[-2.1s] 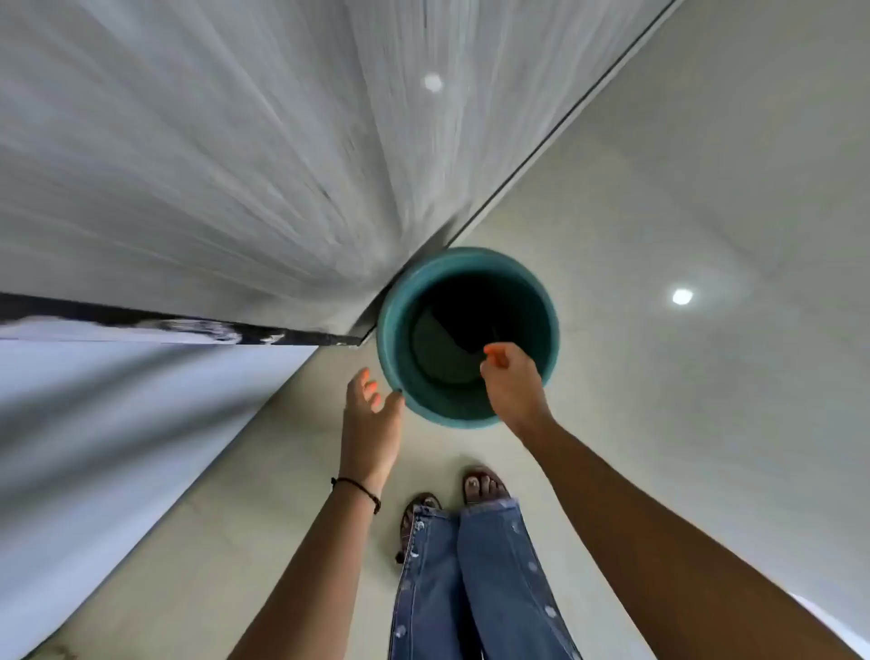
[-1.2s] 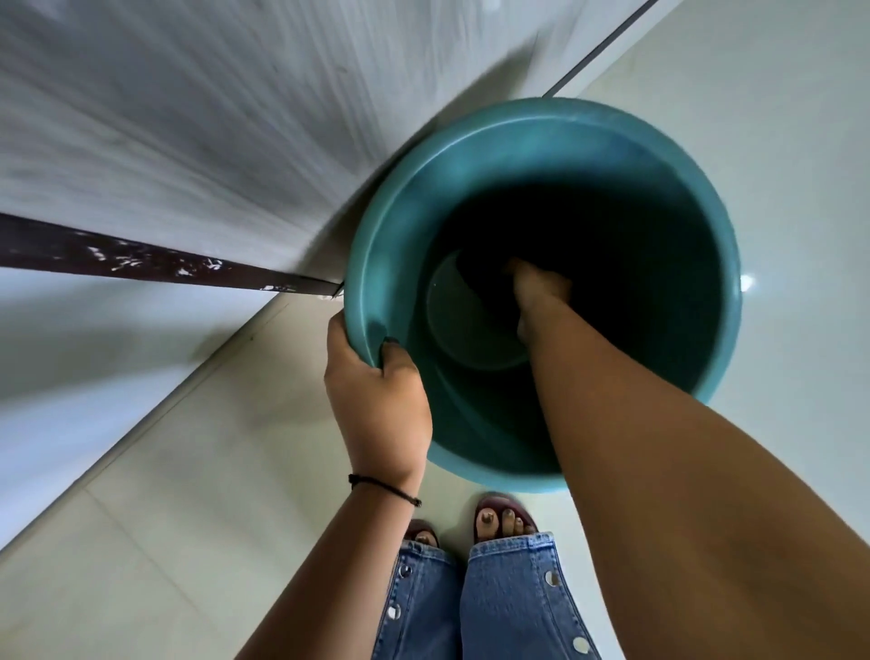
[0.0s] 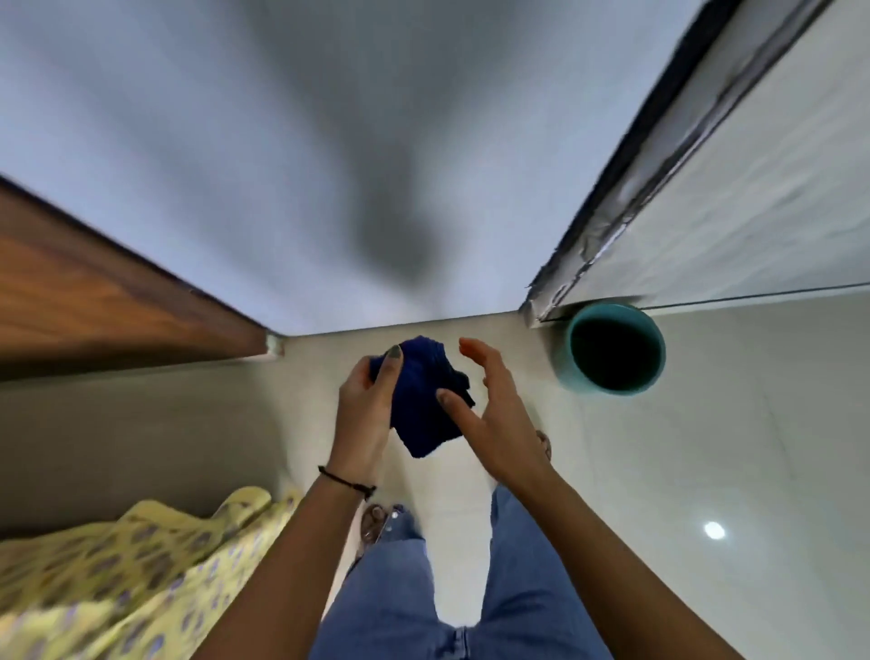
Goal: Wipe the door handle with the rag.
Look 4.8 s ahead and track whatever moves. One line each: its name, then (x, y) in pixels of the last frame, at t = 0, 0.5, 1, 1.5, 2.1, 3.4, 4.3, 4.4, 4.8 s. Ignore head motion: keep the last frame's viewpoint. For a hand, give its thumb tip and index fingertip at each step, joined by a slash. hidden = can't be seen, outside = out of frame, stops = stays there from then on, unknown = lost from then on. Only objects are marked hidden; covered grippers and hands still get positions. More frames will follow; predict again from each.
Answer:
dark blue rag: (424, 395) outside outside outside outside outside outside outside outside
left hand: (398, 349)/(405, 364) outside outside outside outside outside outside outside outside
right hand: (439, 393)/(454, 344) outside outside outside outside outside outside outside outside

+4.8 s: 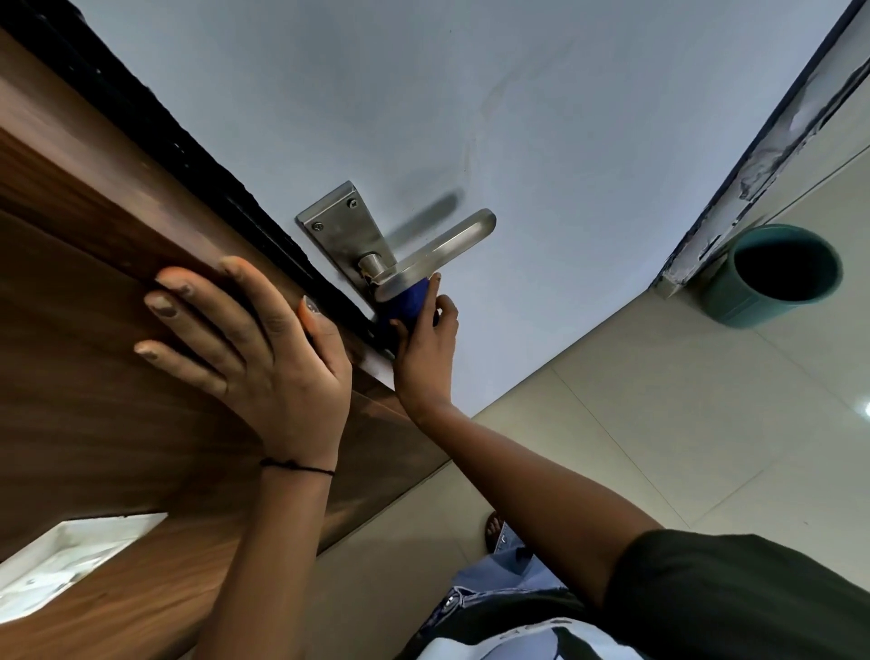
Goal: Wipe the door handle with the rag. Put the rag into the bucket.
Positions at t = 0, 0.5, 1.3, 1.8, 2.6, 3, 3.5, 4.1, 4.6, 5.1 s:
dark blue rag: (405, 302) (500, 286) (438, 272) (450, 251) (469, 255) (389, 313) (432, 346) outside outside outside
left hand: (287, 300)/(205, 271) (291, 295)/(196, 287) (290, 298)/(190, 296) (291, 298)/(198, 289) (289, 298)/(204, 267) (289, 302)/(201, 267) (292, 312)/(196, 270) outside outside outside
right hand: (399, 323)/(437, 275) (492, 298)/(522, 249) (429, 297)/(437, 249) (446, 291)/(438, 229) (495, 262)/(482, 230) (406, 319)/(394, 297) (435, 340)/(437, 313) outside outside outside

